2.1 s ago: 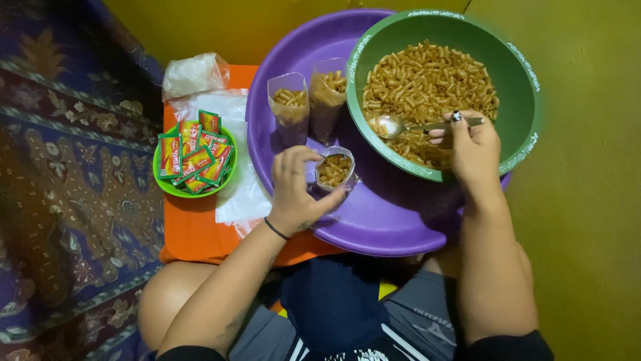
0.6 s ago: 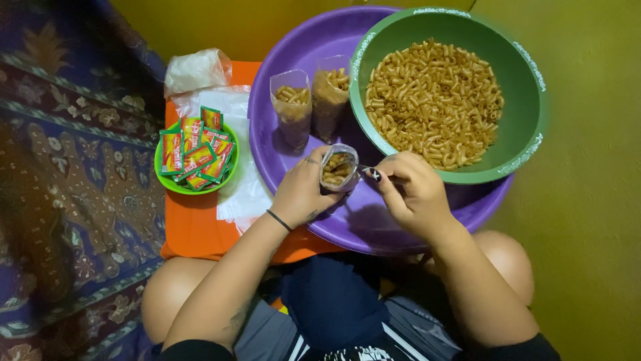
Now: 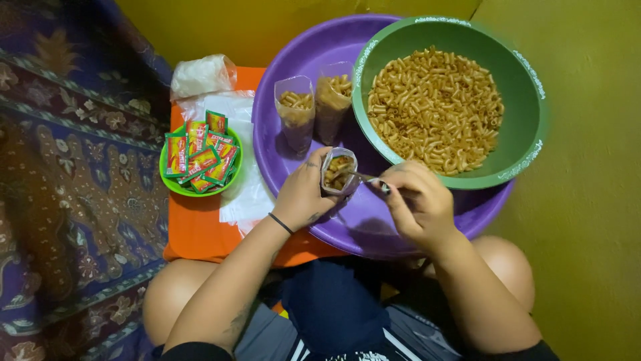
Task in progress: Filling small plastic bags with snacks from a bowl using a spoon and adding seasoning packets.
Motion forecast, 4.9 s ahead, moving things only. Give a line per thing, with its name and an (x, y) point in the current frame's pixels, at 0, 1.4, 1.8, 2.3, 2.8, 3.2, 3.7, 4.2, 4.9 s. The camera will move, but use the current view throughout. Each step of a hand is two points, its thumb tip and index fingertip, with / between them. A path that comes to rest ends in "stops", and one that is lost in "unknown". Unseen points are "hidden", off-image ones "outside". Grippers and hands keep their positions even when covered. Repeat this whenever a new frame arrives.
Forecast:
metal spoon: (369, 178) (376, 171) (430, 116) (418, 121) (437, 124) (402, 146) (379, 168) (361, 181) (370, 179)
left hand: (341, 197)/(330, 150) (336, 199)/(318, 138) (348, 205)/(304, 132) (349, 203)/(314, 136) (347, 194)/(303, 135) (342, 195)/(316, 143) (339, 194)/(319, 142) stops
right hand: (385, 185)/(377, 187) (397, 176)/(391, 179) (451, 128)/(443, 114) (449, 121)/(439, 116) (477, 122)/(467, 119) (443, 143)/(434, 139) (397, 178)/(387, 175) (373, 188)/(366, 187) (381, 191)/(373, 188)

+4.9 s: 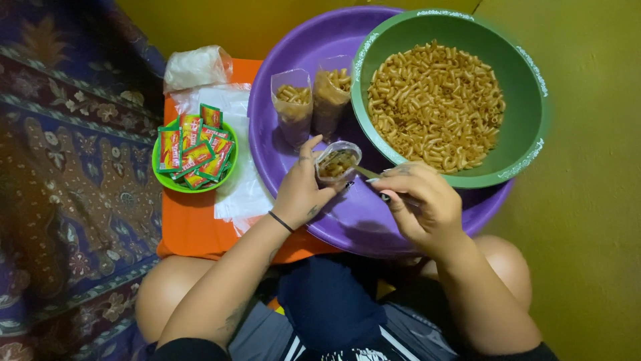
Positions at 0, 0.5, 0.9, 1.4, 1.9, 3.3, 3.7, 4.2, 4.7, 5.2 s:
metal spoon: (371, 175) (382, 164) (452, 119) (431, 127) (449, 124) (369, 172) (368, 171) (389, 153) (454, 132) (461, 134)
left hand: (339, 189)/(320, 137) (338, 189)/(320, 137) (328, 159)/(310, 145) (321, 156)/(320, 138) (347, 198)/(317, 142) (341, 188)/(332, 147) (339, 193)/(330, 143) (338, 186)/(326, 140) (319, 165)/(308, 146) (318, 164)/(314, 145)
right hand: (382, 188)/(374, 184) (407, 166)/(402, 174) (479, 120)/(475, 118) (464, 119)/(452, 125) (499, 115)/(481, 119) (378, 173)/(376, 173) (378, 176)/(375, 178) (426, 167)/(413, 167) (465, 126)/(473, 113) (353, 158)/(355, 141)

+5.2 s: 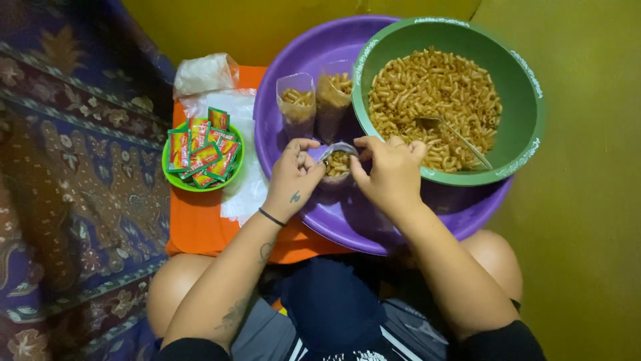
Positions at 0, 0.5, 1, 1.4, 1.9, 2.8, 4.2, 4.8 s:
left hand: (320, 166)/(317, 148) (315, 162)/(314, 142) (328, 170)/(316, 149) (321, 158)/(314, 135) (323, 164)/(316, 141) (327, 166)/(315, 150) (317, 170)/(318, 160) (318, 161)/(314, 140)
right hand: (354, 160)/(356, 144) (361, 164)/(361, 150) (355, 157)/(361, 139) (359, 151)/(360, 140) (364, 152)/(366, 138) (344, 146)/(338, 135) (355, 170)/(361, 153) (350, 156)/(354, 133)

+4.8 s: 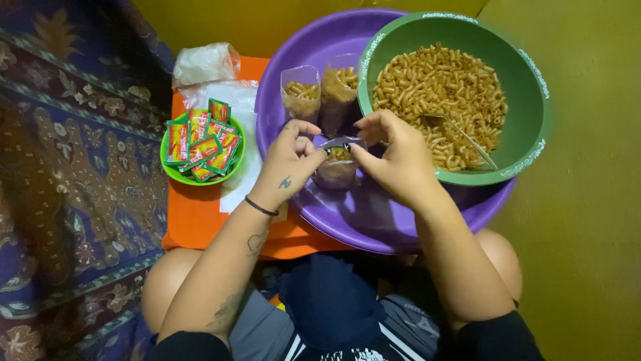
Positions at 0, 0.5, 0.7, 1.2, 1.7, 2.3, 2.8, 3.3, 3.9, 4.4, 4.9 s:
metal spoon: (463, 134) (463, 134) (463, 134) (463, 134) (463, 134) (463, 134) (463, 134) (463, 134) (463, 134) (462, 132) (463, 111)
clear plastic bag of snacks: (338, 163) (336, 160) (336, 162) (336, 157) (334, 154) (336, 158) (337, 158) (330, 162) (338, 153) (340, 154) (348, 151)
left hand: (320, 156)/(316, 134) (332, 202)/(308, 119) (318, 196)/(318, 143) (330, 185)/(321, 163) (337, 185)/(323, 145) (320, 152)/(304, 144) (289, 142)/(316, 134) (301, 137)/(329, 133) (344, 180)/(332, 133) (350, 173)/(345, 145) (364, 181)/(353, 142)
right hand: (353, 152)/(357, 128) (361, 182)/(380, 147) (343, 205)/(351, 155) (342, 189)/(347, 166) (337, 192)/(350, 150) (330, 205)/(351, 151) (332, 212)/(353, 151) (341, 200)/(351, 141) (393, 189)/(375, 154) (482, 147)/(483, 133) (480, 109)/(476, 106)

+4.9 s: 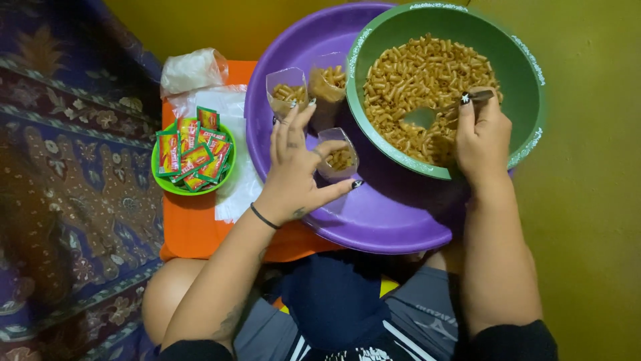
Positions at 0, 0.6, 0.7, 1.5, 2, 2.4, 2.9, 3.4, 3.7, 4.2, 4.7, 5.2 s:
metal spoon: (451, 107) (443, 113) (442, 112) (410, 117) (392, 125) (383, 147) (388, 145) (444, 101) (438, 107) (446, 110) (420, 117) (388, 134)
left hand: (356, 186)/(341, 147) (348, 182)/(336, 165) (345, 173)/(334, 169) (341, 193)/(303, 117) (347, 180)/(330, 136) (344, 180)/(329, 137) (347, 180)/(332, 135) (343, 185)/(317, 129) (357, 171)/(349, 149) (347, 184)/(307, 124) (345, 188)/(326, 138) (338, 179)/(331, 145)
right hand: (468, 103)/(464, 101) (458, 103)/(443, 108) (460, 100)/(446, 105) (429, 101)/(413, 106) (408, 124)/(392, 124) (382, 145)/(379, 153) (386, 144)/(384, 149) (475, 99)/(459, 95) (454, 108)/(447, 103) (476, 98)/(462, 101) (451, 98)/(435, 105) (411, 138)/(396, 134)

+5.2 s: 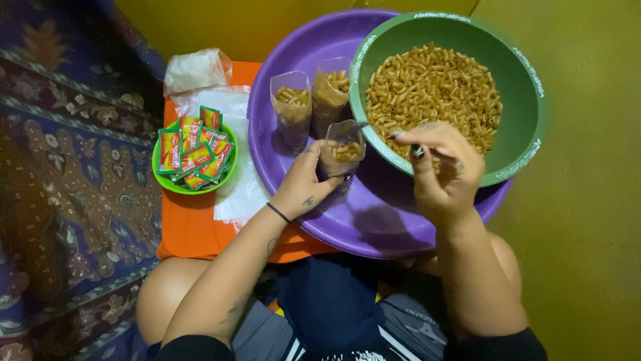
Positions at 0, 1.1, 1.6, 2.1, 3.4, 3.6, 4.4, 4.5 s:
metal spoon: (393, 137) (434, 107) (455, 137) (468, 116) (368, 163) (371, 158) (366, 160) (365, 156)
left hand: (339, 181)/(333, 147) (342, 183)/(326, 141) (344, 191)/(321, 138) (341, 191)/(322, 138) (344, 186)/(330, 149) (344, 182)/(333, 151) (339, 190)/(323, 144) (345, 192)/(323, 137)
right hand: (415, 142)/(399, 138) (467, 109)/(447, 109) (477, 127)/(467, 129) (501, 100)/(496, 103) (369, 161)/(366, 165) (379, 157)/(373, 163) (369, 156)/(367, 163) (372, 154)/(367, 163)

